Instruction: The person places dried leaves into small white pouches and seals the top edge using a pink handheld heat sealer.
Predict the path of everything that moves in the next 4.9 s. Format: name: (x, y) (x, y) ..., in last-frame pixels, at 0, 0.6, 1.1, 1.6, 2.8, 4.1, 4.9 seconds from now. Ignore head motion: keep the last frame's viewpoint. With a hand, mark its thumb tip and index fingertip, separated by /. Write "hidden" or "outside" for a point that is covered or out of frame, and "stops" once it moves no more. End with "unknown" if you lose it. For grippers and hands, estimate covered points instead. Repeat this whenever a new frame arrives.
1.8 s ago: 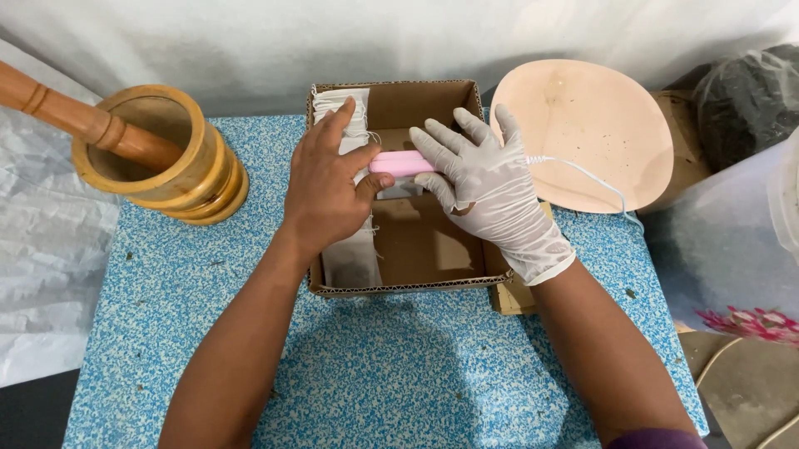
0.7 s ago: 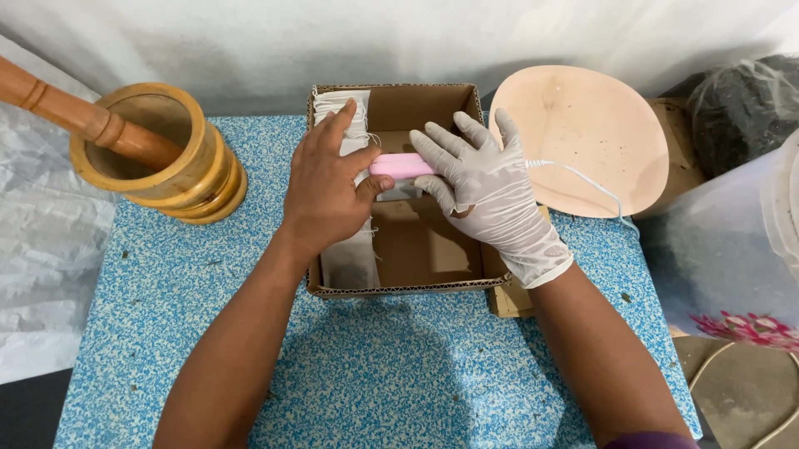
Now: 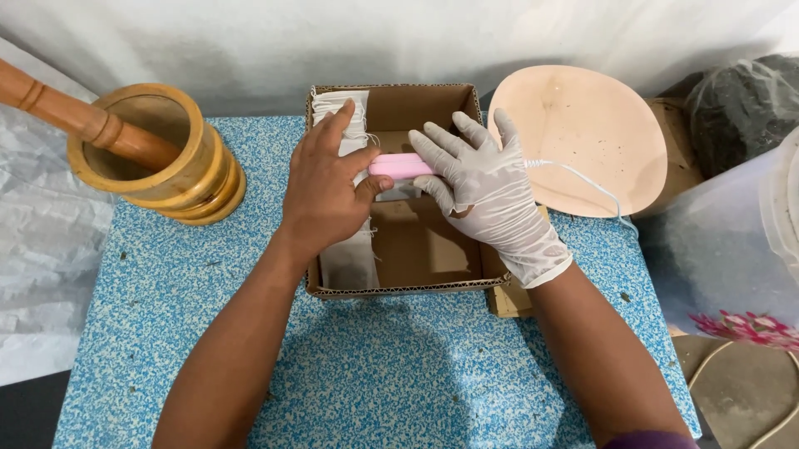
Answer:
pink handheld heat sealer: (437, 166) (436, 166) (437, 166) (437, 166) (439, 169) (458, 144) (528, 164)
small white pouch: (395, 188) (394, 189) (394, 189) (395, 189) (363, 180) (382, 172) (384, 178)
left hand: (396, 181)/(378, 155) (397, 180)/(377, 157) (397, 180)/(377, 156) (397, 182)/(377, 156) (387, 198)/(384, 133) (374, 179)/(379, 168) (489, 169)/(493, 112)
right hand: (414, 184)/(412, 133) (415, 185)/(414, 132) (413, 186)/(414, 131) (414, 184)/(413, 131) (415, 190)/(423, 157) (435, 161)/(458, 108) (490, 181)/(517, 116)

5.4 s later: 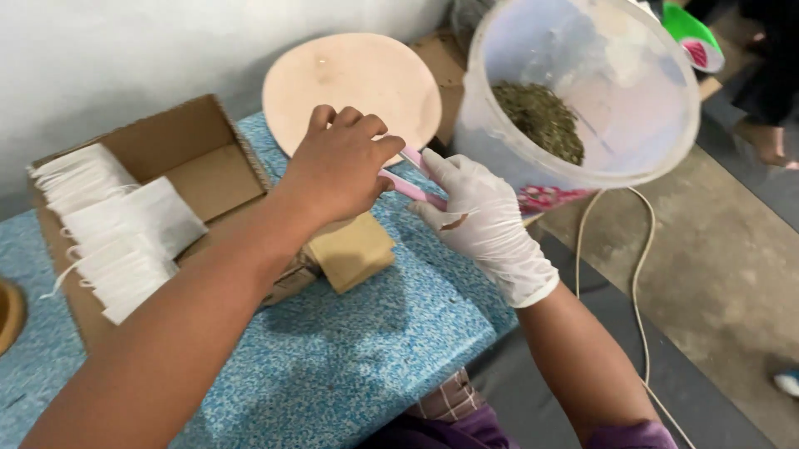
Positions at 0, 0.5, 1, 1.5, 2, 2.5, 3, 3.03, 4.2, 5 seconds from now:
pink handheld heat sealer: (443, 197) (446, 216) (444, 222) (420, 224) (391, 227) stops
brown paper envelope: (350, 247) (350, 247) (352, 240) (362, 211) (316, 149) (134, 147) (124, 177) (126, 181) (96, 191) (135, 198)
left hand: (388, 182)/(395, 153) (363, 228)/(355, 174) (345, 181)/(353, 187) (355, 170)/(356, 165) (273, 113)/(261, 109) (40, 161)/(15, 160) (183, 234)/(27, 147) (184, 234)/(25, 149) (49, 198)/(27, 199) (181, 235)/(70, 164)
right hand: (413, 209)/(425, 154) (421, 228)/(437, 182) (415, 226)/(432, 184) (382, 214)/(401, 171) (336, 145)/(353, 68) (186, 144)/(160, 76) (155, 163)/(116, 126) (155, 164)/(116, 127) (135, 222)/(130, 111) (116, 178)/(67, 109)

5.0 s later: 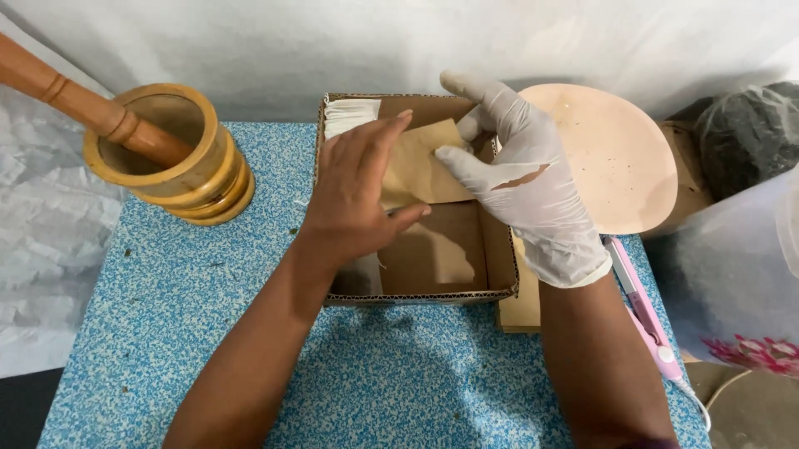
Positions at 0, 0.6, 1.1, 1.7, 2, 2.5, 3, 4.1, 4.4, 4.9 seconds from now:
brown paper envelope: (422, 166) (426, 167) (426, 171) (424, 170) (427, 178) (428, 179) (427, 168) (412, 183) stops
left hand: (427, 211)/(407, 119) (438, 216)/(410, 119) (454, 230)/(420, 121) (453, 237)/(420, 118) (455, 236)/(422, 121) (457, 225)/(417, 118) (447, 221)/(402, 111) stops
right hand: (442, 148)/(448, 78) (449, 142)/(460, 68) (443, 145)/(446, 73) (437, 151)/(433, 81) (431, 154)/(428, 88) (435, 163)/(412, 85) (435, 155)/(435, 85) (401, 169)/(416, 95) (421, 163)/(421, 111) (429, 164)/(413, 114)

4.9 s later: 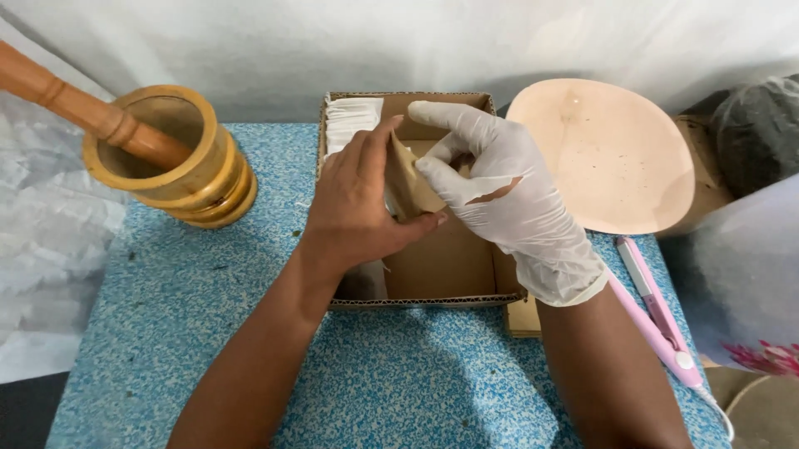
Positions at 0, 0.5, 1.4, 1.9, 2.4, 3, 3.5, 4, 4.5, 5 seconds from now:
small white pouch: (397, 192) (397, 192) (397, 192) (397, 192) (397, 192) (403, 157) (433, 163) hidden hidden hidden
brown paper envelope: (413, 180) (410, 177) (412, 182) (408, 176) (401, 176) (394, 174) (408, 179) (402, 176) (394, 167) (391, 167)
left hand: (444, 219)/(399, 118) (447, 216)/(394, 118) (447, 225)/(405, 125) (443, 209)/(391, 120) (437, 202)/(384, 122) (429, 207)/(372, 111) (440, 224)/(393, 125) (443, 219)/(386, 111) (437, 206)/(375, 111) (431, 207)/(371, 104)
right hand: (430, 163)/(413, 112) (422, 154)/(419, 100) (420, 158)/(418, 106) (436, 133)/(433, 97) (434, 159)/(432, 118) (415, 185)/(397, 151) (431, 170)/(426, 169) (425, 168)/(413, 172) (399, 157)/(383, 144) (421, 172)/(411, 174)

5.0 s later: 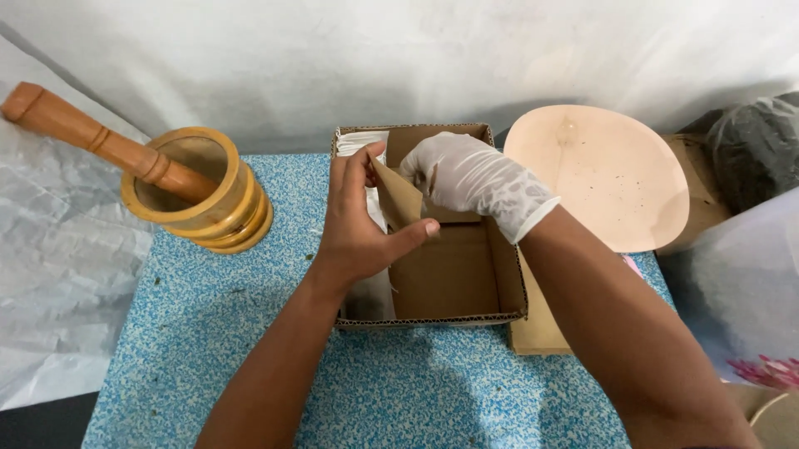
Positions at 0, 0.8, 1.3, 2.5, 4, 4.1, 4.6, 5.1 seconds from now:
brown paper envelope: (398, 197) (429, 212) (431, 205) (427, 211) (428, 195) (430, 195) (425, 200) (409, 195)
left hand: (435, 233)/(379, 142) (453, 269)/(418, 170) (455, 257)/(427, 163) (443, 244)/(423, 184) (445, 261)/(403, 155) (444, 257)/(406, 154) (448, 256)/(404, 162) (439, 231)/(391, 151)
right hand: (426, 199)/(416, 201) (443, 211)/(434, 174) (432, 200)/(432, 161) (437, 194)/(431, 159) (433, 196)/(446, 123) (434, 196)/(445, 125) (432, 199)/(427, 125) (413, 203)/(404, 138)

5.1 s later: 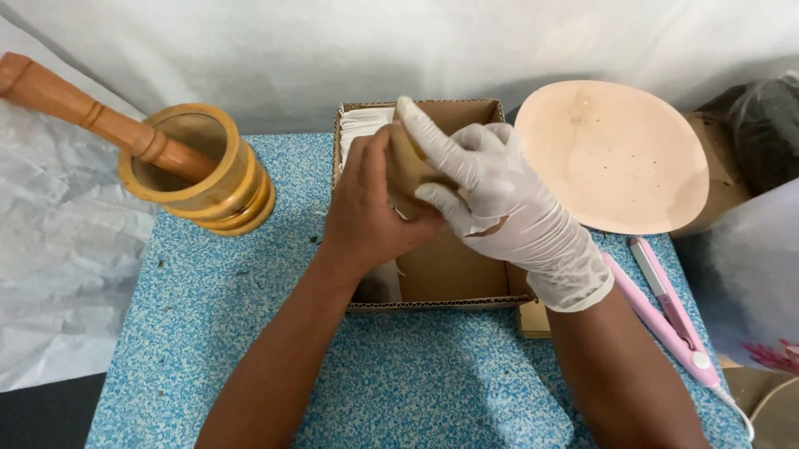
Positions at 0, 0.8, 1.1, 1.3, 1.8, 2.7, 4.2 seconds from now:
brown paper envelope: (415, 172) (419, 180) (420, 177) (425, 179) (427, 176) (411, 169) (395, 160)
left hand: (445, 210)/(395, 125) (448, 217)/(405, 131) (446, 214)/(407, 135) (454, 220)/(408, 140) (452, 220)/(409, 132) (446, 201)/(392, 127) (437, 191)/(377, 121)
right hand: (419, 180)/(410, 109) (431, 185)/(413, 117) (430, 185)/(420, 115) (427, 185)/(421, 110) (432, 185)/(423, 104) (453, 175)/(438, 147) (447, 176)/(447, 179)

